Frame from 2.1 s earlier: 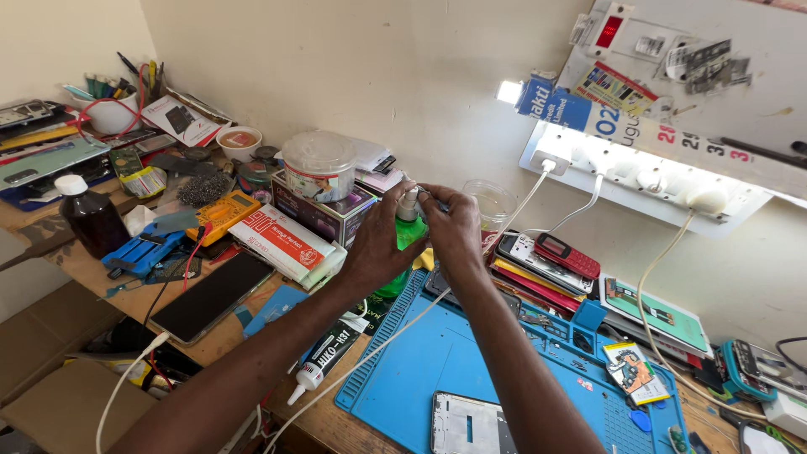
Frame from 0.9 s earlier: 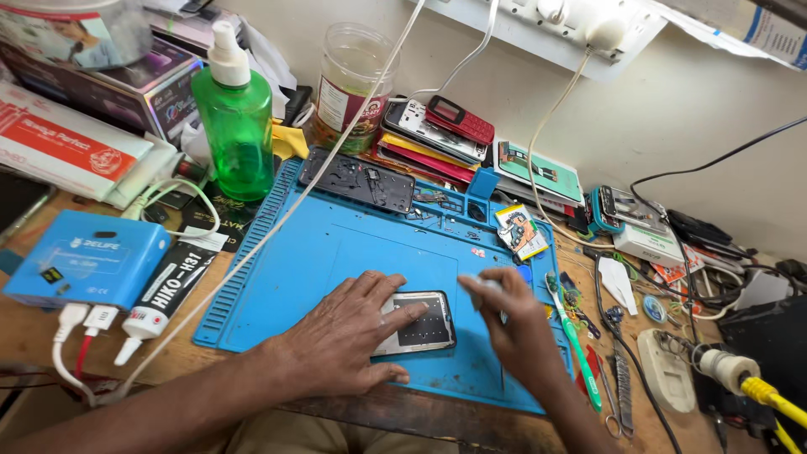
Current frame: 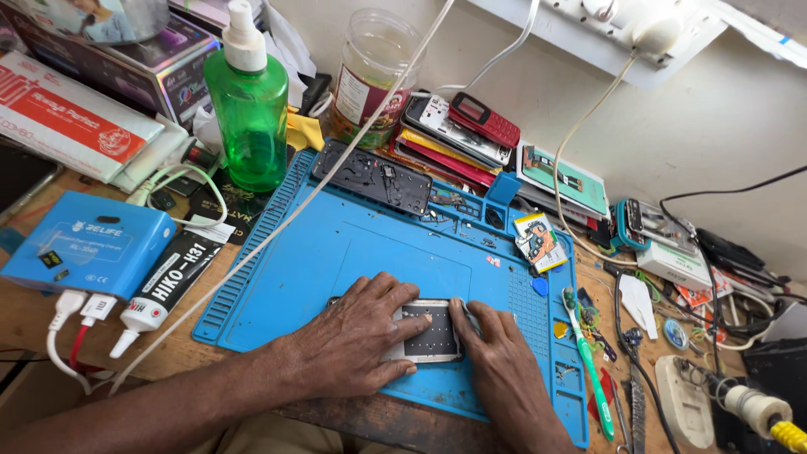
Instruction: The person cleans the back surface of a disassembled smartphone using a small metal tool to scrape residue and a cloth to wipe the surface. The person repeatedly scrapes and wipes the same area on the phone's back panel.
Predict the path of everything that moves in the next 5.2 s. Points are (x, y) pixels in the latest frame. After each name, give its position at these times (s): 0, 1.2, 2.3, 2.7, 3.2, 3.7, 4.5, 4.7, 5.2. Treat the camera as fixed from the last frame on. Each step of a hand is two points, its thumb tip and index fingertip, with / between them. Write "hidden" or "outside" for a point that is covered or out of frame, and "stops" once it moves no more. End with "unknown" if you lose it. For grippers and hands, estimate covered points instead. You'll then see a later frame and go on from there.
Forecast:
disassembled smartphone frame: (411, 330) (406, 333) (388, 319) (388, 319) (408, 331) (387, 317) (387, 317) (428, 337) (419, 325)
small grey-blue cloth: (469, 315) (470, 310) (464, 357) (465, 350) (520, 308) stops
thin metal scraping tool: (515, 323) (515, 323) (515, 323) (515, 323) (526, 345) (537, 365) (601, 399) (617, 383) (527, 318)
left hand: (410, 374)/(423, 322) (409, 375)/(421, 325) (375, 349)/(403, 332) (373, 349)/(403, 333) (389, 363)/(434, 318) (476, 368)/(517, 345) (529, 368)/(559, 335) (438, 380)/(485, 310) (418, 360)/(435, 329)
right hand: (484, 348)/(455, 301) (483, 346)/(451, 298) (477, 372)/(443, 341) (477, 379)/(451, 337) (566, 353)/(570, 315) (547, 386)/(535, 347) (564, 394)/(558, 380) (567, 371)/(558, 361) (483, 325)/(492, 316)

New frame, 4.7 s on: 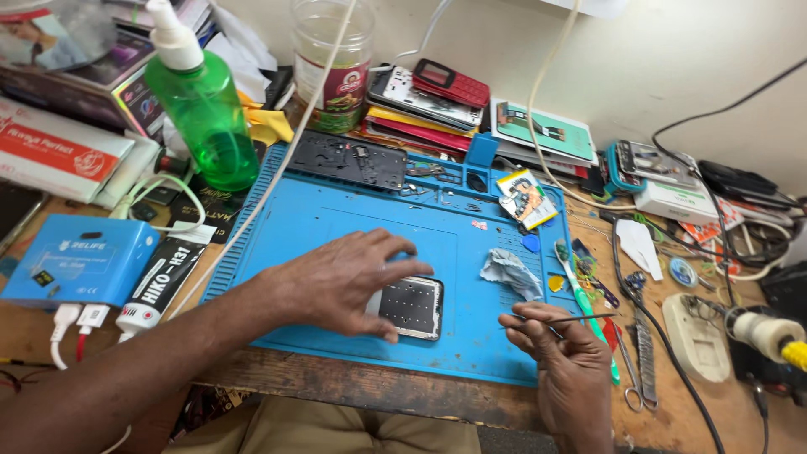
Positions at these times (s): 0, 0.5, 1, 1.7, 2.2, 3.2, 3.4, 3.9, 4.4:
disassembled smartphone frame: (391, 305) (386, 296) (383, 295) stops
thin metal scraping tool: (565, 319) (483, 274) (466, 286) (447, 283) (444, 278) (460, 280) stops
left hand: (400, 344)/(438, 270) (384, 328)/(400, 298) (389, 330)/(379, 298) (384, 327)/(378, 300) (383, 330)/(379, 300) (381, 327)/(378, 300) (382, 328)/(377, 301) (382, 329)/(381, 303) (382, 328)/(387, 302)
right hand: (533, 319)/(525, 311) (452, 289)/(459, 278) (443, 295)/(446, 286) (439, 290)/(447, 281) (438, 285)/(445, 277) (439, 290)/(447, 285) stops

